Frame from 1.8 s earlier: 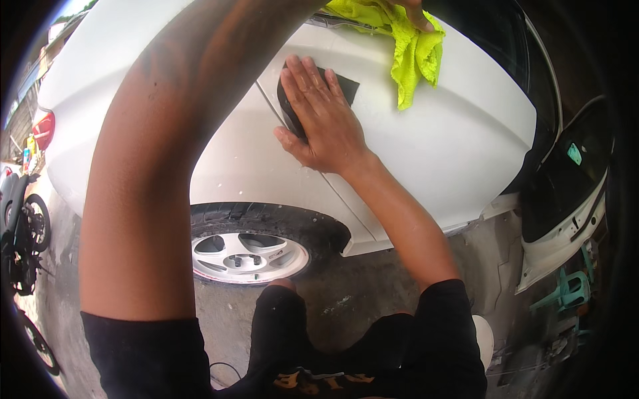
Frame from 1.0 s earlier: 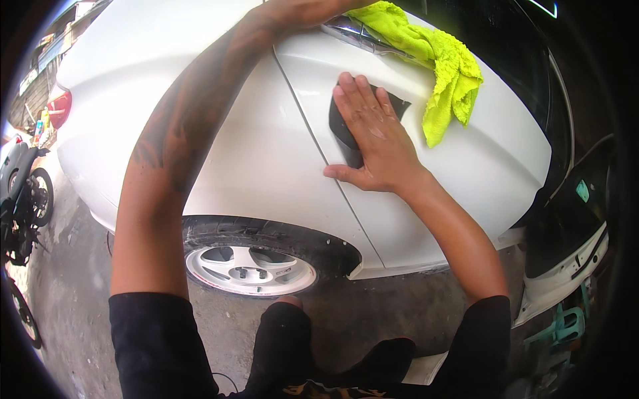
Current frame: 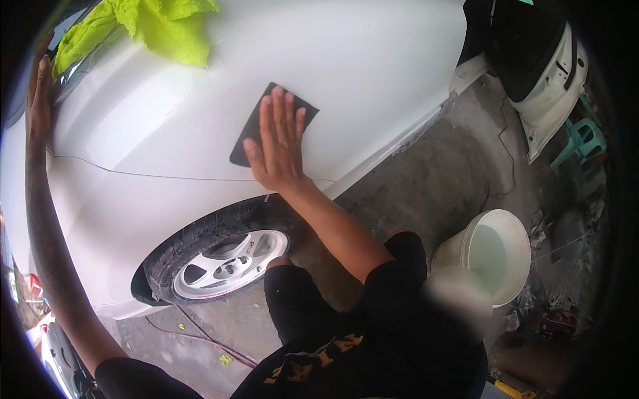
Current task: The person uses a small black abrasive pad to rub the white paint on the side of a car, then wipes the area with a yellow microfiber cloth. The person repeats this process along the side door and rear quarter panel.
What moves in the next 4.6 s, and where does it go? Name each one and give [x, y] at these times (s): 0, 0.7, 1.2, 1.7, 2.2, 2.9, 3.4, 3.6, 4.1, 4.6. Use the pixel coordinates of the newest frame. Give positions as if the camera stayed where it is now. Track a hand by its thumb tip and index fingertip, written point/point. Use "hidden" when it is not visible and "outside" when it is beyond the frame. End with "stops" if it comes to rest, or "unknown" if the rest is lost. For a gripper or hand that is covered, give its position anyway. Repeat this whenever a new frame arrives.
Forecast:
black abrasive pad: [273, 126] [289, 156] [343, 151] [275, 160] [365, 146] [329, 94] [292, 68] [316, 47] [138, 119] [107, 135]
right hand: [257, 132]/[283, 89] [289, 155]/[319, 126] [336, 139]/[357, 136] [263, 162]/[299, 125] [350, 131]/[372, 131] [299, 100]/[333, 71] [286, 63]/[321, 33] [283, 55]/[317, 24] [136, 146]/[120, 90] [130, 171]/[93, 143]

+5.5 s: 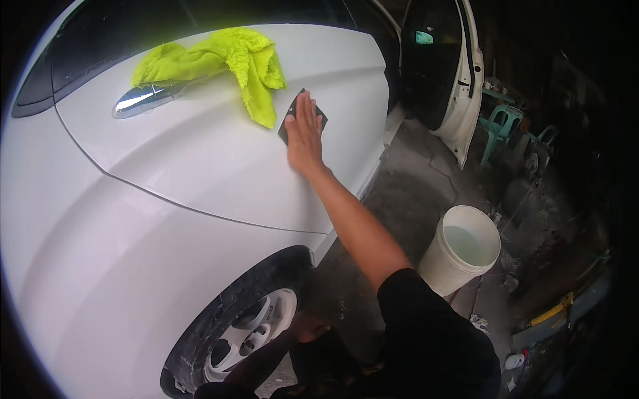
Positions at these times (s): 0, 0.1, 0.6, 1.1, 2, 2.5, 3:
black abrasive pad: [303, 120] [281, 119] [271, 126] [316, 121] [295, 129] [301, 184] [333, 158]
left hand: [324, 328]/[328, 322] [328, 327]/[332, 322] [301, 335]/[299, 332] [291, 344]/[291, 337] [209, 66]/[201, 31] [171, 85]/[179, 35] [127, 28]/[139, 18]
right hand: [263, 137]/[275, 108] [261, 128]/[276, 100] [255, 127]/[265, 94] [296, 124]/[312, 104] [281, 137]/[299, 114] [285, 185]/[302, 154] [322, 157]/[336, 145]

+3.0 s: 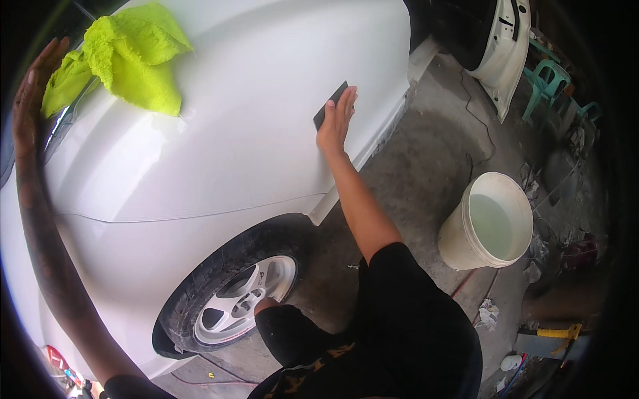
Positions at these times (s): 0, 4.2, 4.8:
black abrasive pad: [332, 108] [297, 217] [267, 111]
right hand: [315, 109]/[338, 90] [296, 227]/[308, 206] [258, 122]/[280, 82]

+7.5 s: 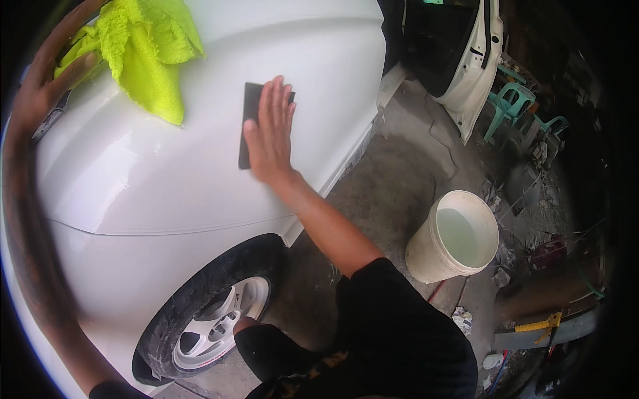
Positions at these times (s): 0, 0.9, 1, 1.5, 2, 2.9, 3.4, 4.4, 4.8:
black abrasive pad: [264, 126] [170, 153] [99, 172] [184, 118] [267, 17] [301, 34] [212, 25] [263, 33] [261, 34]
yellow microfiber cloth: [143, 50] [173, 16] [168, 19] outside [134, 23] hidden hidden hidden outside
left hand: [86, 64]/outside [159, 22]/outside [149, 27]/outside unknown
right hand: [246, 125]/[271, 85] [168, 187]/[138, 138] [108, 219]/[69, 191] [165, 153]/[151, 91] [250, 9]/outside [306, 26]/[297, 34] [185, 43]/[218, 13] [245, 28]/[274, 27] [258, 30]/[288, 27]

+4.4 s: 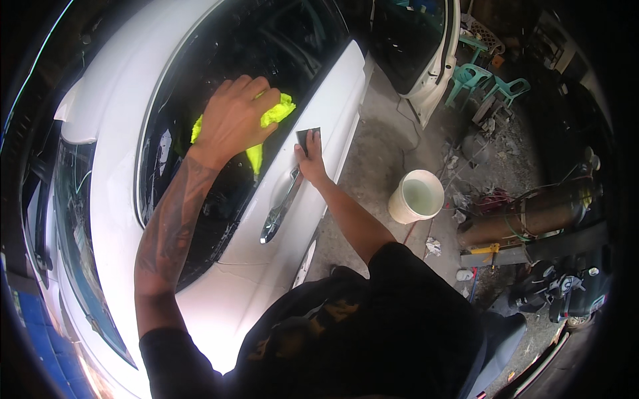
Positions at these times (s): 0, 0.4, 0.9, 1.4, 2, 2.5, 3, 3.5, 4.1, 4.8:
black abrasive pad: [309, 143] [305, 140] [307, 138] [316, 127] [309, 133] [302, 132] [308, 134] [319, 132] [301, 152] [313, 140]
yellow microfiber cloth: [255, 122] [282, 123] [264, 88] [256, 132] [171, 32] [189, 33] [204, 35] [191, 36] [163, 36] [181, 41]
left hand: [268, 121]/[269, 102] [278, 146]/[282, 124] [257, 98]/[263, 84] [255, 124]/[260, 103] [150, 27]/[136, 14] [156, 18]/[137, 18] [152, 24]/[124, 21] [164, 20]/[142, 16] [151, 17]/[139, 18] [168, 17]/[153, 15]
right hand: [301, 144]/[309, 132] [306, 141]/[315, 129] [296, 148]/[304, 133] [301, 132]/[317, 119] [293, 134]/[310, 119] [295, 141]/[300, 125] [307, 143]/[310, 128] [310, 145]/[315, 126] [292, 165]/[295, 141] [305, 148]/[314, 131]

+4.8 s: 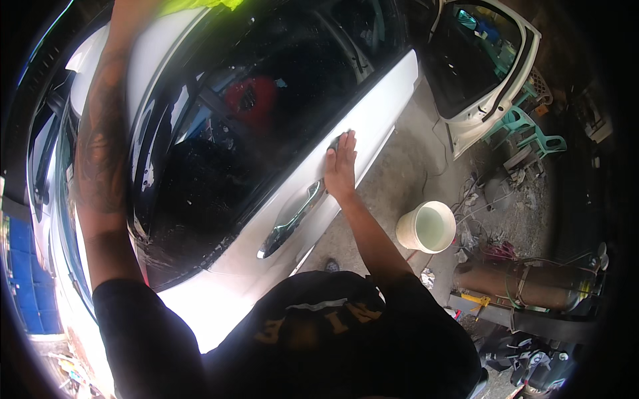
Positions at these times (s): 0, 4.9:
black abrasive pad: [338, 148] [356, 145]
right hand: [328, 155]/[342, 138] [353, 146]/[358, 137]

